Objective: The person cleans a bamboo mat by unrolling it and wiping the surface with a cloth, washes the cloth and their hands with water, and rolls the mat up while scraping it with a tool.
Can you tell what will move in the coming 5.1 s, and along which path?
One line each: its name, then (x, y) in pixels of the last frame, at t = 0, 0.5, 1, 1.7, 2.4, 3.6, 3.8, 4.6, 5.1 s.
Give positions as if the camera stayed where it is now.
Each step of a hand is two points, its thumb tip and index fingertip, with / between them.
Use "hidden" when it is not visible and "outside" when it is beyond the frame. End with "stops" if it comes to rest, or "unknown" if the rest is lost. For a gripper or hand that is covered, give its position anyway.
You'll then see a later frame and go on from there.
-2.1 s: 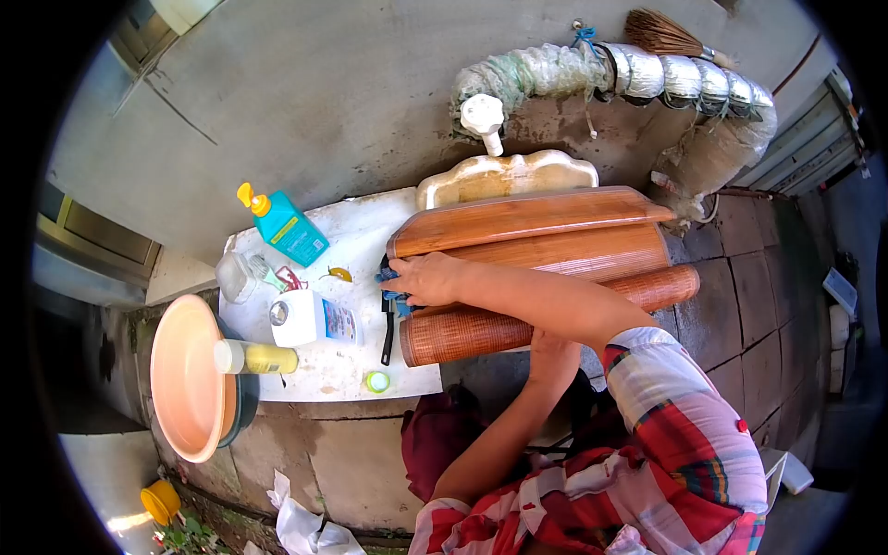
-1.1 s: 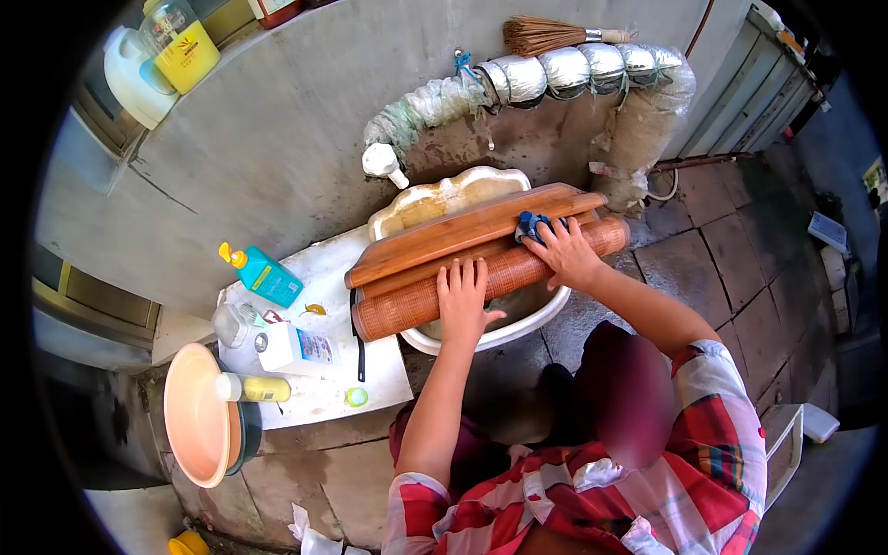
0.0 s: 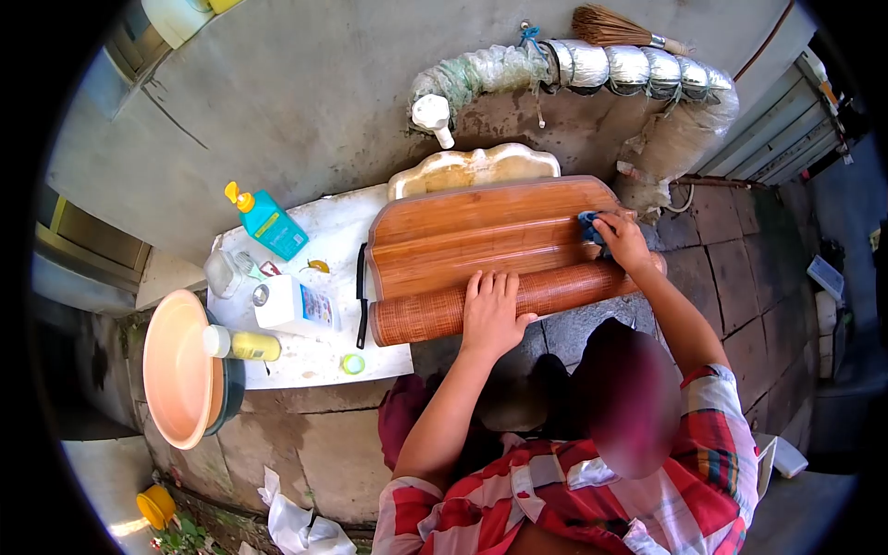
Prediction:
brown bamboo mat: (502, 261) (499, 251) (497, 249) (489, 251) (486, 247) (493, 248) (497, 246) (505, 243) (512, 238)
blue checkered cloth: (592, 229) (566, 214) (394, 253) (560, 230) (381, 217) (579, 194) (509, 183) (572, 184) (515, 182)
right hand: (593, 228)/(595, 220) (566, 237)/(562, 206) (409, 282)/(389, 246) (569, 235)/(572, 212) (387, 220)/(376, 201) (568, 196)/(589, 186) (491, 207)/(518, 181) (581, 194)/(582, 175) (524, 201)/(524, 179)

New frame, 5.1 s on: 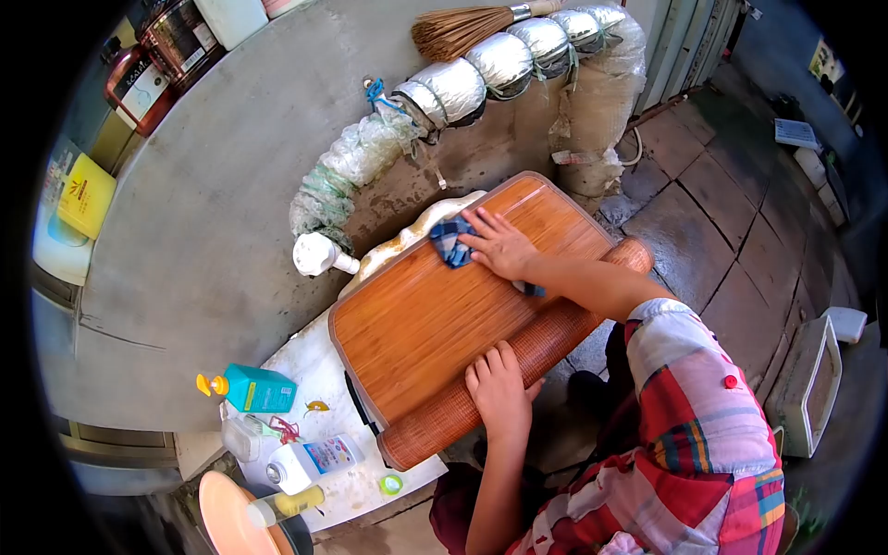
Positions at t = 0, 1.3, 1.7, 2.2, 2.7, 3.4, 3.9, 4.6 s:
brown bamboo mat: (475, 314) (467, 315) (480, 311) (473, 319) (461, 325) (462, 321) (464, 326) (466, 331)
blue checkered cloth: (455, 243) (517, 206) (423, 283) (453, 295) (494, 229) (374, 302) (481, 213) (458, 326)
right hand: (473, 258)/(463, 234) (504, 207)/(532, 181) (435, 315)/(425, 274) (471, 311)/(455, 276) (457, 237)/(486, 201) (408, 316)/(378, 308) (497, 239)/(480, 216) (469, 342)/(456, 317)

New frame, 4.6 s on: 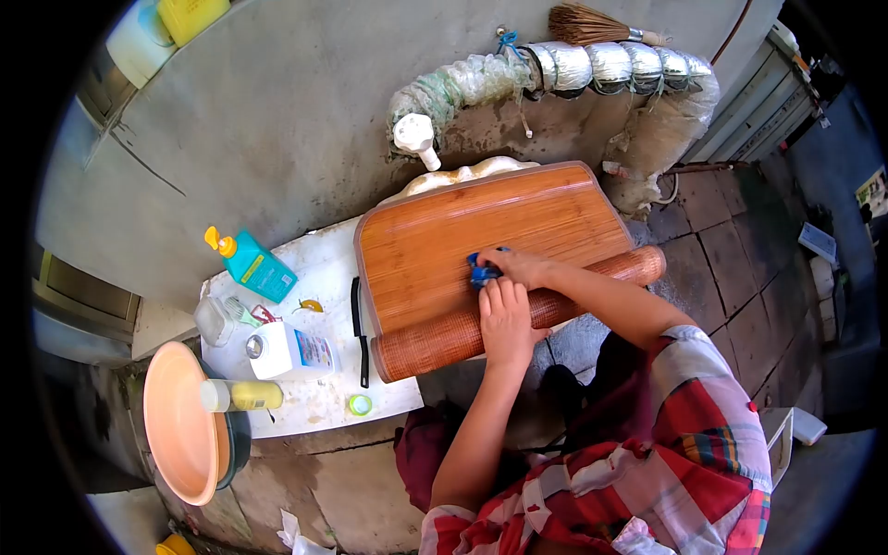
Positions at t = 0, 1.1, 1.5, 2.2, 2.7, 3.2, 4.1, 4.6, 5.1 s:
brown bamboo mat: (499, 268) (478, 215) (471, 217) (486, 254) (467, 274) (460, 242) (676, 217) (552, 270) (524, 260)
blue checkered cloth: (484, 268) (516, 182) (519, 189) (557, 267) (546, 313) (612, 337) (580, 371) (530, 356) (508, 325)
left hand: (545, 326)/(521, 291) (494, 276)/(477, 267) (489, 276)/(486, 271) (474, 272)/(474, 267) (446, 280)/(436, 276) (520, 312)/(459, 256) (701, 261)/(709, 172) (593, 272)/(606, 220) (541, 237)/(537, 194)
right hand: (490, 285)/(484, 260) (519, 177)/(519, 148) (522, 185)/(520, 166) (561, 258)/(561, 242) (548, 306)/(545, 288) (622, 334)/(635, 314) (571, 337)/(568, 310) (522, 313)/(516, 312) (514, 315)/(506, 320)

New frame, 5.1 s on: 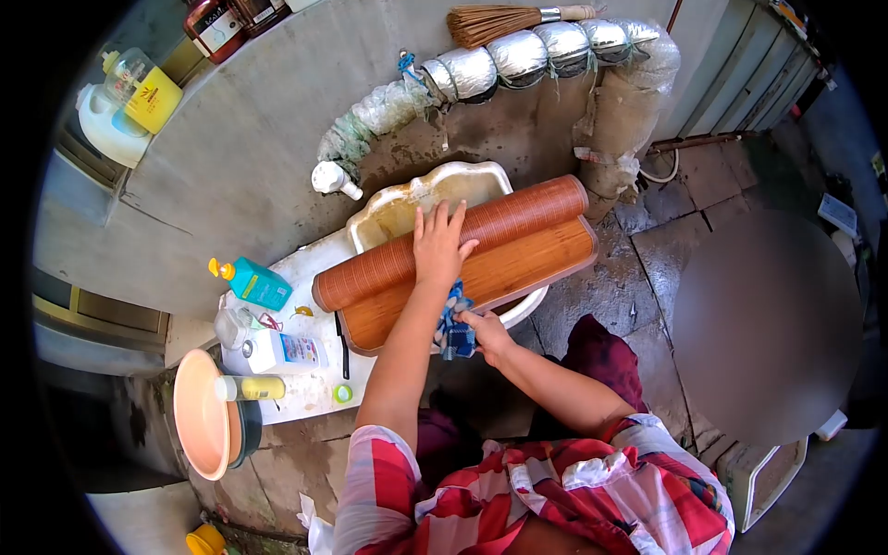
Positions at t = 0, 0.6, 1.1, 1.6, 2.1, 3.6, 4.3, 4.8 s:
brown bamboo mat: (461, 264) (447, 250) (458, 261) (441, 226) (424, 233) (428, 237) (425, 235) (418, 238)
blue checkered cloth: (454, 323) (462, 322) (464, 316) (442, 266) (439, 254) (485, 224) (367, 279) (470, 231)
left hand: (476, 241)/(463, 202) (401, 233)/(377, 212) (427, 283)/(417, 224) (409, 239)/(398, 195) (377, 271)/(347, 260) (415, 288)/(427, 280) (367, 294)/(384, 288) (352, 300)/(361, 298)
right hand: (457, 315)/(454, 319) (467, 313)/(462, 320) (473, 301)/(463, 311) (455, 255)/(450, 262) (424, 233)/(433, 234) (494, 228)/(521, 197) (398, 288)/(387, 277) (469, 243)/(479, 214)

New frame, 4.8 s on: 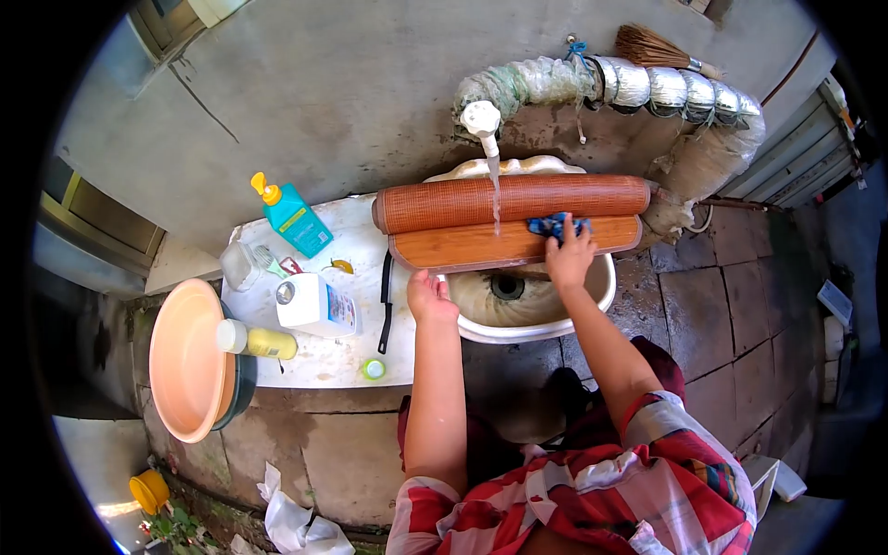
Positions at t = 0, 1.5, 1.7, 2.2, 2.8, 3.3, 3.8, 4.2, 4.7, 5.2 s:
blue checkered cloth: (558, 228) (444, 247) (561, 231) (475, 238) (532, 237) (605, 224) (564, 229) (483, 273) (489, 267) (522, 277)
left hand: (419, 266)/(424, 266) (403, 264)/(417, 253) (402, 264)/(416, 254) (405, 267)/(416, 256) (403, 265)/(418, 256) (438, 263)/(449, 261) (467, 261)/(484, 263) (455, 259)/(488, 248) (487, 247)/(505, 236) (500, 255)/(520, 257)
right hand: (554, 239)/(571, 214) (449, 274)/(460, 250) (567, 245)/(582, 231) (472, 251)/(484, 232) (545, 246)/(553, 231) (596, 235)/(619, 226) (559, 245)/(570, 232) (480, 251)/(487, 266) (486, 289)/(488, 262) (502, 284)/(502, 276)

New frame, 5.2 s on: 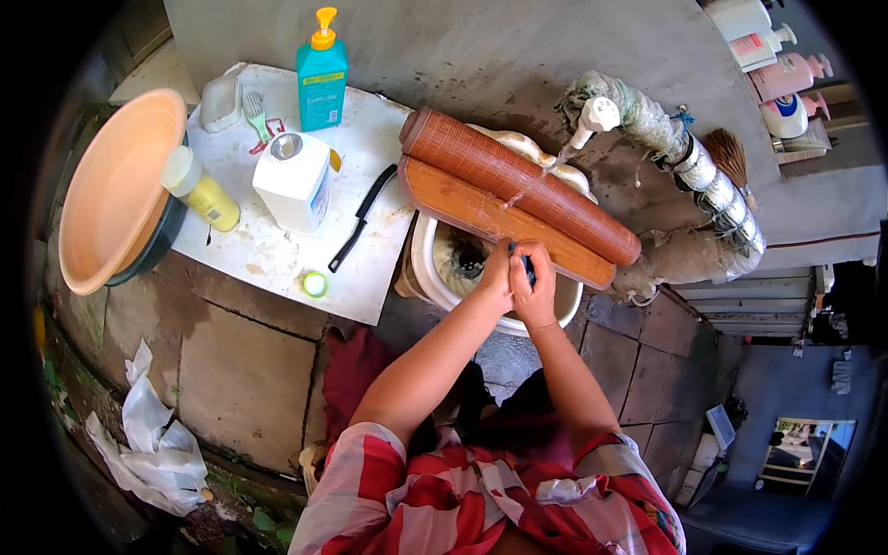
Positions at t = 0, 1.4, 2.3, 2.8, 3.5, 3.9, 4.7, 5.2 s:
blue checkered cloth: (524, 266) (562, 242) (518, 234) (535, 230) (541, 228) (546, 230) (544, 238) (562, 252)
left hand: (507, 234)/(526, 247) (457, 187)/(450, 178) (454, 221)/(461, 230) (444, 215)/(465, 219) (441, 215)/(456, 219) (454, 220)/(472, 223) (470, 218)/(474, 224) (490, 228)/(493, 231)
right hand: (510, 263)/(514, 256) (635, 234)/(623, 233) (531, 241)/(545, 237) (504, 216)/(540, 216) (526, 245)/(540, 236) (549, 238)/(566, 232) (572, 245)/(584, 241) (610, 136)/(617, 101)

